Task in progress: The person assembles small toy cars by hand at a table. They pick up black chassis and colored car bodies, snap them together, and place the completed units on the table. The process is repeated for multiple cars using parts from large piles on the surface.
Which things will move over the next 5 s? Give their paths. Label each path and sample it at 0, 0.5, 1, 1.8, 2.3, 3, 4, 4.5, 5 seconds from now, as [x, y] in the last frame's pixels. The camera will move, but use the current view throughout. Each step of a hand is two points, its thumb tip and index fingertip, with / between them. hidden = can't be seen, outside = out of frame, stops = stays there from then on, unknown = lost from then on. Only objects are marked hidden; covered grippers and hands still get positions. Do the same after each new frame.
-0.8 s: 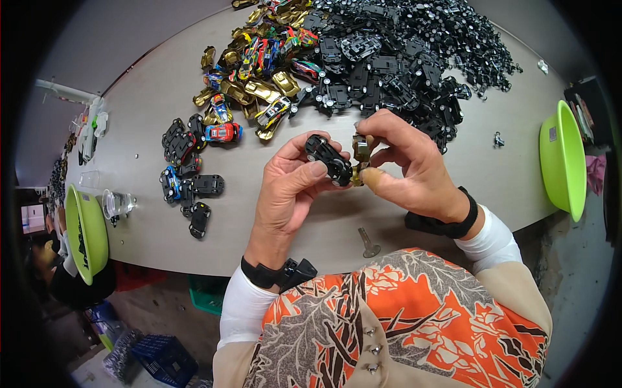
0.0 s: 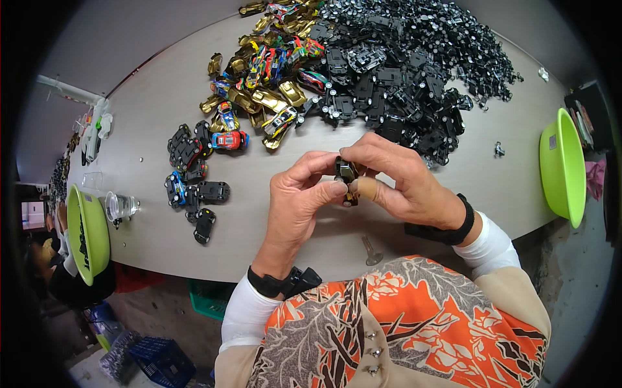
black toy car chassis: [344, 173] [352, 180] [355, 188] [358, 195] [350, 177] [352, 179] [337, 187] [333, 182] [342, 201]
gold toy car body: [351, 188] [355, 193] [358, 195] [361, 198] [354, 193] [355, 184] [340, 185] [333, 180] [344, 198]
left hand: [344, 185]/[342, 155] [350, 190]/[359, 169] [350, 192]/[351, 179] [349, 207]/[349, 192] [347, 192]/[341, 173] [344, 191]/[349, 179] [348, 195]/[342, 179] [335, 181]/[336, 164] [345, 207]/[343, 194]
right hand: [360, 183]/[346, 158] [362, 180]/[357, 169] [358, 192]/[366, 174] [363, 204]/[362, 182] [363, 184]/[361, 175] [359, 187]/[355, 169] [358, 183]/[354, 176] [361, 170]/[363, 169] [356, 197]/[352, 189]

